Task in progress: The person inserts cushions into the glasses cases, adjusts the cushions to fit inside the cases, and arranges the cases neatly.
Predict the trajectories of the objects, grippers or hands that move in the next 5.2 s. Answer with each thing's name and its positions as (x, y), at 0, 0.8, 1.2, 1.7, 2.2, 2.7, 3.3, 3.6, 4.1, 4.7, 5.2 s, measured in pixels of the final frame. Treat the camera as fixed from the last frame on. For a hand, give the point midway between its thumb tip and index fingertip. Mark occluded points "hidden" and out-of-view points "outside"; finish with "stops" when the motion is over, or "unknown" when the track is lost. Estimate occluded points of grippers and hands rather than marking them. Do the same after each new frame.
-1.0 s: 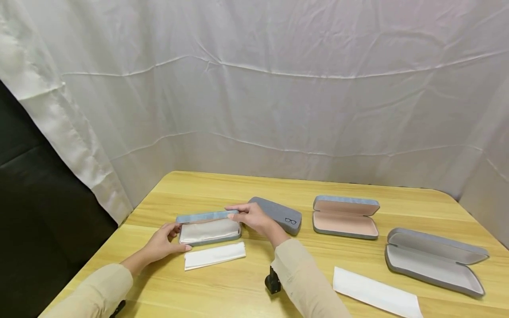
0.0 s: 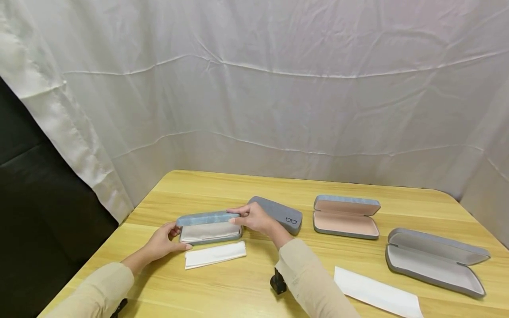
folded white tissue cushion: (216, 255) (216, 255) (216, 255) (216, 255) (216, 255) (215, 255) (215, 257) (215, 256) (215, 255) (222, 249) (234, 242)
left hand: (187, 240) (189, 235) (190, 235) (181, 237) (184, 241) (187, 251) (193, 260) (194, 260) (196, 258) (202, 252) (214, 244)
right hand: (229, 216) (230, 227) (230, 227) (236, 221) (244, 240) (241, 246) (242, 248) (243, 249) (244, 249) (250, 246) (262, 239)

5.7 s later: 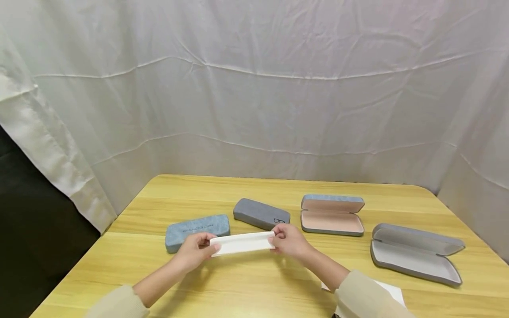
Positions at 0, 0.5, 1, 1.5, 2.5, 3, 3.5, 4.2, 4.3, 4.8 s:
folded white tissue cushion: (243, 243) (262, 243) (280, 241) (296, 237) (322, 226) (327, 223) (330, 219) (332, 222) stops
left hand: (221, 245) (239, 243) (258, 242) (272, 237) (298, 223) (305, 219) stops
right hand: (271, 240) (291, 241) (309, 241) (324, 238) (349, 229) (352, 224) (356, 220) (359, 223) stops

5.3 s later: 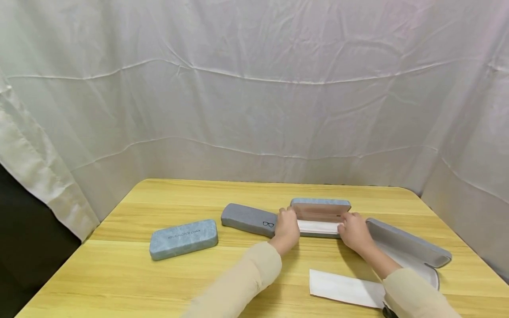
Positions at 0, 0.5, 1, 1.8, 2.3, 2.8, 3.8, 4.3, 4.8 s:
folded white tissue cushion: (319, 228) (319, 227) (317, 228) (308, 227) (306, 229) (305, 233) (306, 239) (306, 242) (306, 243)
blue glasses case with pink lining: (321, 218) (320, 218) (318, 219) (309, 219) (307, 220) (306, 224) (307, 230) (307, 233) (308, 234)
left hand: (293, 220) (297, 224) (295, 225) (285, 223) (284, 225) (283, 230) (282, 236) (281, 241) (278, 241)
right hand: (342, 222) (342, 223) (340, 226) (329, 227) (329, 230) (332, 234) (335, 242) (338, 245) (339, 241)

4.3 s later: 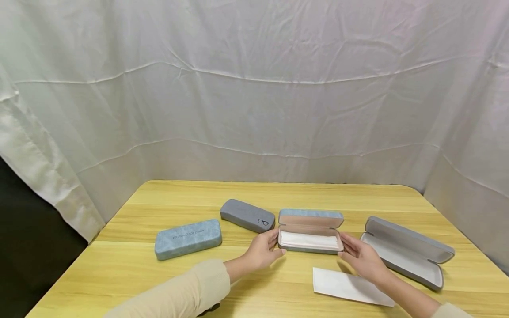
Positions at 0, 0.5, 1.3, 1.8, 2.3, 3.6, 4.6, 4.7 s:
right hand: (340, 243) (342, 239) (338, 217) (338, 215) (337, 214) (331, 216) stops

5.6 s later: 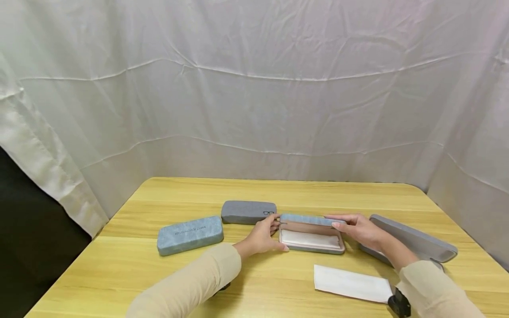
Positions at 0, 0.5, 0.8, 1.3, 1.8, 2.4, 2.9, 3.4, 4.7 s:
right hand: (331, 221) (331, 225) (330, 227) (331, 227) (329, 226) (331, 229) (331, 229) (331, 229) (327, 241)

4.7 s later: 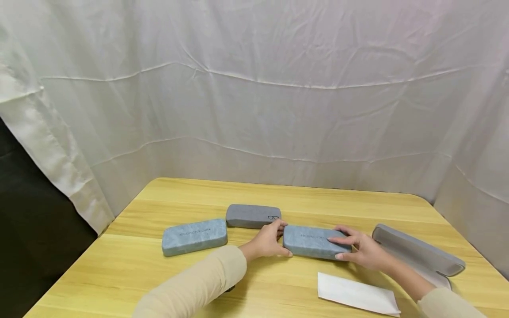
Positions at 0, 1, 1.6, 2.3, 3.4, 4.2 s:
left hand: (292, 238) (294, 234) (291, 232) (294, 243) (324, 279) (325, 281)
right hand: (332, 248) (333, 241) (340, 242) (354, 265) (377, 285) (382, 294)

